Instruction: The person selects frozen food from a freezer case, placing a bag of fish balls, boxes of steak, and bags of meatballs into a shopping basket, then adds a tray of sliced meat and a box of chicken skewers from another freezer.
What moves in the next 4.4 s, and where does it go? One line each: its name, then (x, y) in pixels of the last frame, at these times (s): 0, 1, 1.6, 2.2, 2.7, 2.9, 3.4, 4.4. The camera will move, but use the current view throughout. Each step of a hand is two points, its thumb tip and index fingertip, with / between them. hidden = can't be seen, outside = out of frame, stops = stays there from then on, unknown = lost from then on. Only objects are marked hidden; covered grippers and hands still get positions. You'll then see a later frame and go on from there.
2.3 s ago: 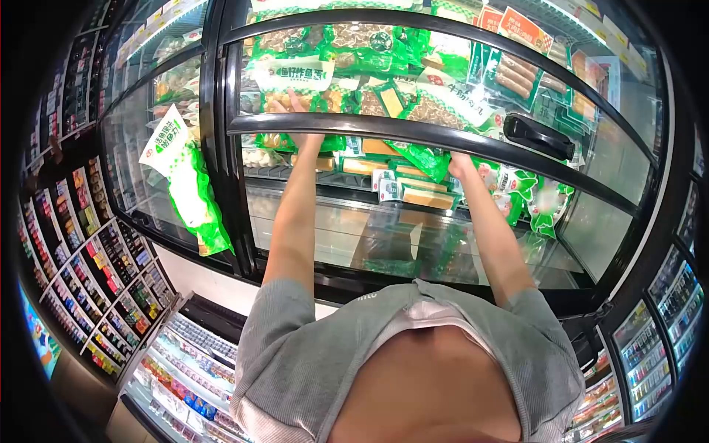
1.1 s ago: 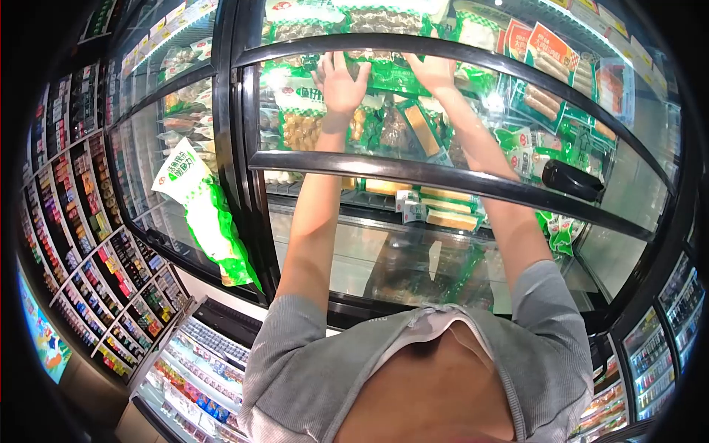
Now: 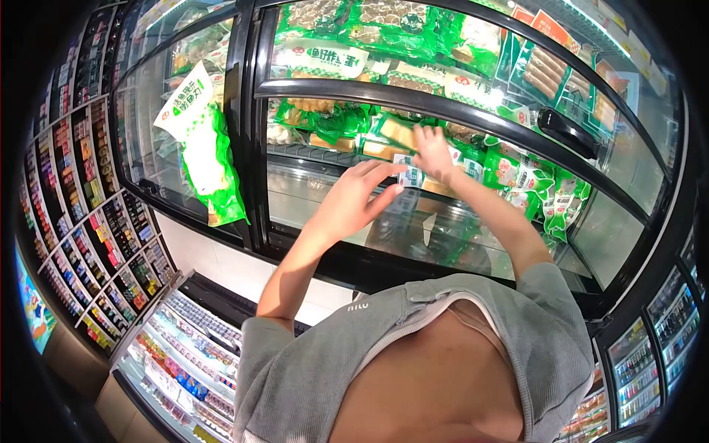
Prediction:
green and white bag of white fish balls: (204, 146) (204, 146) (204, 146) (210, 147) (208, 176) (281, 231) (456, 77) (480, 22)
small green pack with red and white label: (512, 175) (512, 175) (512, 175) (512, 175) (550, 178) (558, 160) (567, 88) (567, 88)
left hand: (399, 191)/(403, 169) (379, 318)/(379, 302) (264, 286)/(254, 272) (193, 185)/(198, 179) (207, 208)/(207, 189) (265, 282)/(255, 257) (442, 101)/(430, 93) (475, 36)/(449, 19)
right hand: (417, 154)/(417, 128) (532, 249)/(537, 234) (507, 262)/(513, 246) (485, 228)/(510, 210) (516, 185)/(524, 167) (509, 123)/(512, 108) (495, 91)/(495, 71) (505, 87)/(506, 61)

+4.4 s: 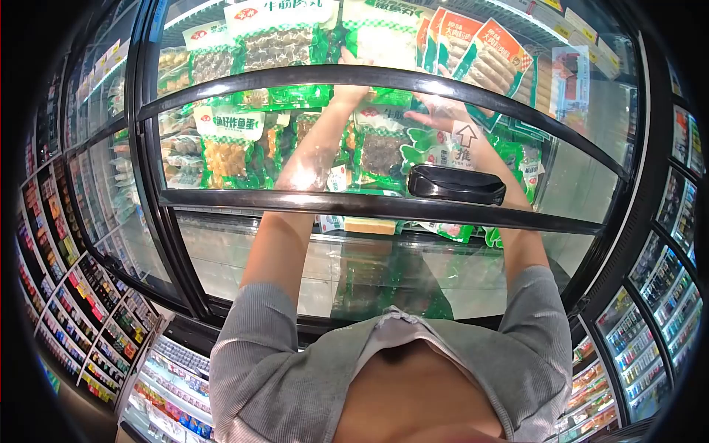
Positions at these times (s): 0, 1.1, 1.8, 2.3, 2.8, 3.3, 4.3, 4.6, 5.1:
sliding glass freezer lid with black handle: (393, 142) (393, 142) (393, 142) (388, 133) (381, 266) (436, 270) (498, 259) stops
black wheeled shopping basket: (551, 314) (551, 314) (551, 314) (551, 314) (551, 314) (551, 314) (549, 322) (557, 313) (563, 292)
left hand: (374, 62)/(346, 49) (381, 89)/(365, 51) (441, 293)/(460, 282) (446, 223)/(444, 205) (402, 352)/(400, 337) (403, 359)/(400, 344) (571, 362)/(573, 363) (547, 366)/(545, 365) (554, 373)/(556, 367)
right hand: (410, 115)/(408, 85) (446, 86)/(484, 64) (428, 244)/(432, 226) (462, 241)/(464, 216) (417, 358)/(419, 343) (426, 379)/(433, 380) (561, 361)/(559, 363) (547, 371)/(547, 374) (565, 368)/(566, 371)

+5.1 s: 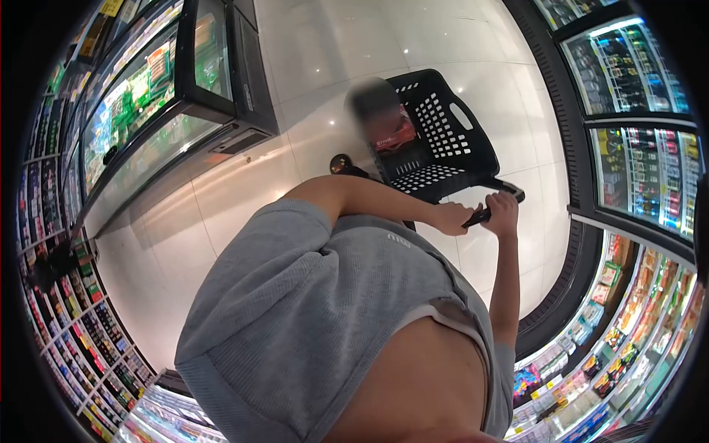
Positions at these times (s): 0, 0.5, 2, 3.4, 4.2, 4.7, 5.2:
black wheeled shopping basket: (427, 135) (374, 85) outside outside outside outside outside
red steak boxes: (392, 131) (347, 97) outside outside hidden hidden hidden
left hand: (465, 231)/(464, 219) (432, 129)/(431, 127) outside outside unknown
right hand: (484, 204)/(493, 208) (444, 108)/(449, 105) outside outside unknown

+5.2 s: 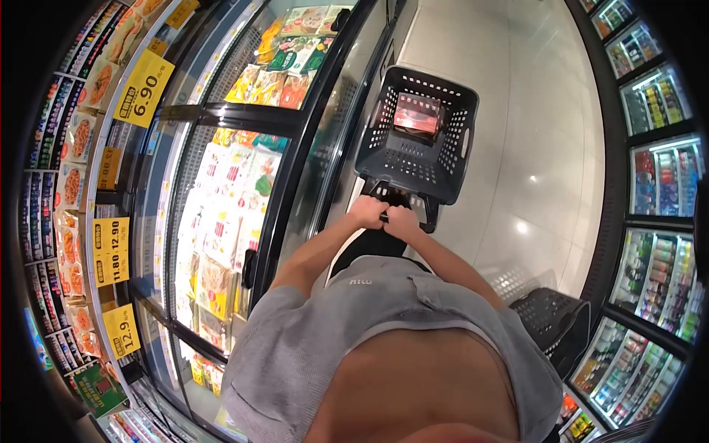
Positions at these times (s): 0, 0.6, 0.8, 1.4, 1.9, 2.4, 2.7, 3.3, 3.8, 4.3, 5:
black wheeled shopping basket: (418, 133) (440, 59) (451, 63) (495, 87) (508, 85) (508, 89) (481, 83) (394, 96) (357, 173) (322, 255) (296, 369)
red steak boxes: (417, 115) (432, 59) (444, 62) (494, 105) (516, 101) (519, 100) (494, 88) (403, 92) (360, 165) (328, 247) (302, 361)
left hand: (380, 221)/(381, 213) (450, 127)/(443, 124) (480, 135)/(471, 134) (552, 108)/(545, 109) (545, 82)/(538, 83) (525, 54)/(519, 59) (495, 51)/(491, 57) (407, 72)/(410, 77) (403, 142)/(403, 148) (356, 207)/(358, 213) (309, 342)/(312, 346)
right hand: (386, 221)/(392, 216) (453, 126)/(456, 123) (484, 136)/(484, 131) (548, 101)/(545, 93) (544, 74)/(540, 67) (517, 52)/(511, 47) (484, 53)/(477, 51) (401, 75)/(394, 76) (394, 140)/(389, 142) (348, 207)/(341, 211) (296, 338)/(289, 337)

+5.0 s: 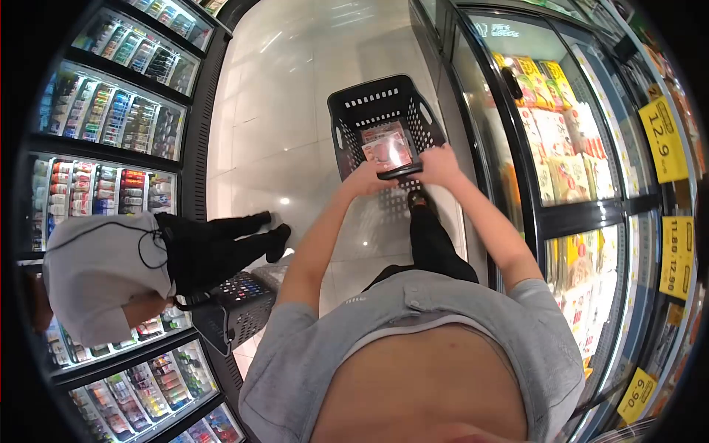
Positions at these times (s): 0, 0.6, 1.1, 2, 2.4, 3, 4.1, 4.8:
black wheeled shopping basket: (385, 127) (332, 30) outside outside outside outside outside outside
red steak boxes: (387, 147) (333, 40) (326, 0) outside outside outside outside outside
left hand: (395, 187)/(390, 176) (351, 46)/(346, 42) (332, 7)/(330, 7) outside outside outside outside outside
right hand: (416, 174)/(427, 166) (356, 43)/(365, 39) (339, 2)/(346, 1) outside outside outside outside outside

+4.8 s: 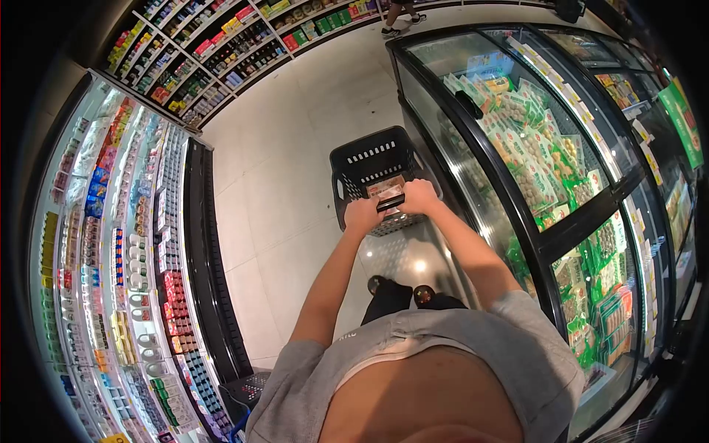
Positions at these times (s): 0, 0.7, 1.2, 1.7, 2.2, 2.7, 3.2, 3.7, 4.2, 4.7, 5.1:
black wheeled shopping basket: (382, 175) (346, 89) (349, 53) (369, 32) (389, 18) (409, 10) (441, 4) (468, 0) (496, 1) (522, 4) (539, 6)
red steak boxes: (387, 190) (346, 99) (350, 61) (367, 38) (382, 22) (403, 12) (437, 7) (461, 1) (492, 2) (520, 5) (537, 7)
left hand: (384, 211)/(376, 205) (351, 109)/(346, 101) (338, 73)/(336, 71) (353, 45)/(353, 42) (381, 29)/(382, 27) (400, 14)/(403, 14) (432, 8)/(435, 8) (463, 3)/(461, 4) (491, 2)/(490, 2) (515, 2)/(513, 2) (533, 5)/(534, 5)
right hand: (402, 205)/(411, 199) (359, 108)/(369, 104) (347, 70)/(354, 70) (361, 48)/(368, 48) (387, 33)/(393, 34) (407, 23)/(413, 24) (437, 14)/(443, 17) (466, 10)/(472, 12) (493, 8)/(498, 11) (517, 8)/(521, 10) (537, 11)/(540, 10)

